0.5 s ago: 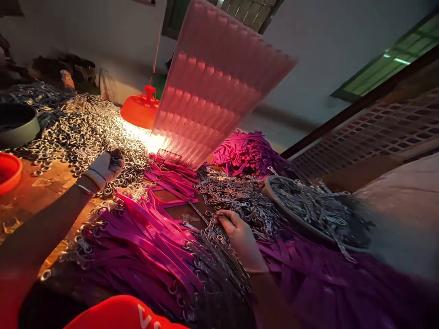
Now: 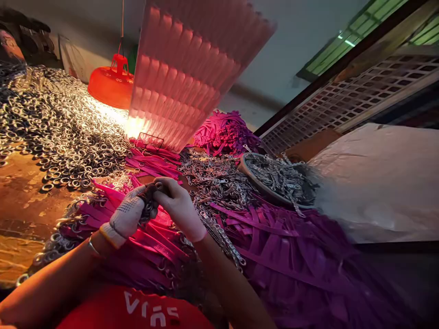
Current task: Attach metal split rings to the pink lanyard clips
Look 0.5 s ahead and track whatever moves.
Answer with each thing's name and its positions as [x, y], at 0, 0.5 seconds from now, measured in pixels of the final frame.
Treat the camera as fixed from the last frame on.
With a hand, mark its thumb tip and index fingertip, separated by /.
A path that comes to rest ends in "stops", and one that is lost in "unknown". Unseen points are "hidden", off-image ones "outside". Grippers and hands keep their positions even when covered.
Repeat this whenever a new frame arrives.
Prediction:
right hand: [156, 195]/[153, 182] [160, 200]/[157, 191]

